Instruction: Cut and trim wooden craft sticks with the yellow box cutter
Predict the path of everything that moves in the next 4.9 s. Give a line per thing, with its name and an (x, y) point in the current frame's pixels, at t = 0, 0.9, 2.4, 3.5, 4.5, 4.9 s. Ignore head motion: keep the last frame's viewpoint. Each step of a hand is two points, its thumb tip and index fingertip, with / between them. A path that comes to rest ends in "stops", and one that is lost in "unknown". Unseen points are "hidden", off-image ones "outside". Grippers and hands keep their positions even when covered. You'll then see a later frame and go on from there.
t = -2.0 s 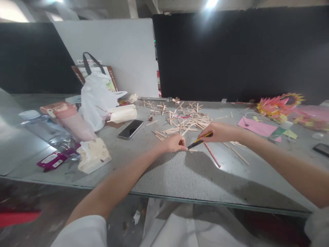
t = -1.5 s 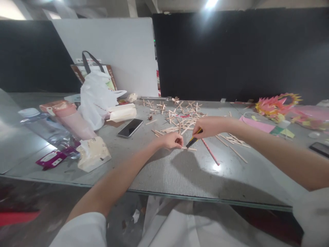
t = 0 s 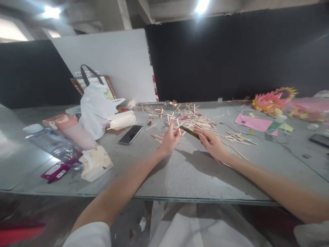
right hand: (185, 134)/(179, 131) (183, 142)/(176, 135) (182, 143)/(175, 138) (181, 138)/(174, 136) (182, 137)/(174, 136) (182, 141)/(174, 137)

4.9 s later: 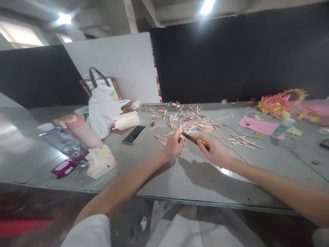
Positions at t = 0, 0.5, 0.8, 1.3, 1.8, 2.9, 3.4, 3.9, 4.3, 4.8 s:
yellow and black box cutter: (195, 140) (194, 140) (196, 134) (194, 136) (194, 139) hidden (189, 144) (196, 137) (201, 132) (203, 130)
small wooden craft stick: (181, 132) (180, 129) (180, 128) (178, 126) (178, 126) (178, 130) (167, 124) (175, 122) (179, 124) (184, 126)
left hand: (169, 139)/(170, 128) (169, 137)/(169, 127) (169, 137)/(169, 126) (168, 135)/(168, 124) (169, 134)/(168, 123) (167, 134)/(170, 123) (156, 129)/(156, 119) (170, 128)/(162, 117) (173, 130)/(165, 129) (176, 133)/(169, 135)

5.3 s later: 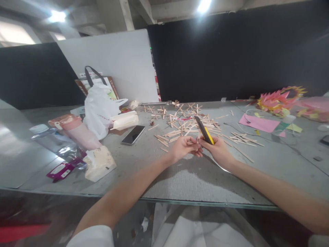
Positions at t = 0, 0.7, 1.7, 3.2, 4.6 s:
small wooden craft stick: (198, 139) (199, 138) (200, 139) (199, 138) (185, 134)
left hand: (189, 146)/(182, 146) (188, 144)/(183, 145) (189, 144)/(182, 145) (189, 145)/(181, 140) (179, 133)/(173, 132)

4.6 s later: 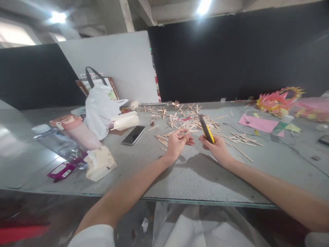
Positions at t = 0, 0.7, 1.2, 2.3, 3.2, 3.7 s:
yellow and black box cutter: (206, 129) (212, 126) (211, 138) (207, 151) (204, 150) (202, 151)
small wooden craft stick: (185, 134) (197, 152) (196, 155) stops
left hand: (179, 133)/(174, 132) (187, 159)/(175, 167) (183, 165)/(184, 153) (184, 167)/(185, 155) stops
right hand: (185, 138)/(188, 142) (196, 127)/(194, 130) (198, 140)/(193, 140) (195, 150)/(192, 155) (192, 149)/(199, 154) (191, 148)/(199, 153)

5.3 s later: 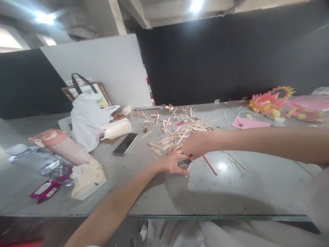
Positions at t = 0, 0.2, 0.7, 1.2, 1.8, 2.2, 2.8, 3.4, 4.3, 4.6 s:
yellow and black box cutter: (189, 160) (190, 160) (190, 161) (192, 160) (192, 160) (192, 161) (193, 161) (212, 132) (204, 157) (203, 157)
small wooden craft stick: (189, 167) (189, 166) (188, 168) (190, 167) (189, 167) (189, 167) (189, 167) (190, 156) (186, 146) (185, 145)
left hand: (176, 178)/(176, 163) (177, 177)/(177, 162) (176, 179)/(177, 163) (176, 177)/(176, 161) (175, 177)/(177, 160) (177, 176)/(176, 162) (175, 177)/(177, 161) (177, 168)/(178, 149) (179, 154)/(170, 135) (179, 154)/(169, 136)
right hand: (177, 157)/(177, 159) (179, 158)/(181, 160) (178, 158)/(181, 158) (180, 159)/(183, 160) (180, 159)/(182, 162) (179, 160)/(180, 163) (182, 160)/(186, 163) (199, 136)/(201, 141) (190, 161)/(182, 149) (190, 162)/(180, 152)

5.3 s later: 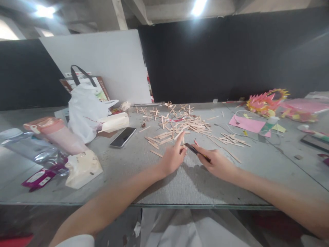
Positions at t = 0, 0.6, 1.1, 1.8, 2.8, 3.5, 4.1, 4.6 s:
yellow and black box cutter: (198, 152) (201, 155) (207, 158) (210, 154) (209, 155) (210, 152) (200, 149) (199, 150)
small wooden craft stick: (183, 139) (183, 140) (184, 139) (185, 140) (178, 135) (188, 150) (188, 152) (188, 153)
left hand: (172, 150)/(169, 132) (172, 150)/(170, 133) (172, 148)/(170, 132) (176, 146)/(170, 138) (168, 140)/(168, 136) (176, 154)/(167, 160) (175, 163)/(176, 147) (176, 163)/(177, 149)
right hand: (185, 156)/(176, 146) (184, 156)/(176, 148) (184, 152)/(176, 149) (188, 146)/(183, 144) (186, 145)/(180, 144) (189, 141)/(183, 146) (184, 152)/(195, 155) (183, 151)/(193, 155)

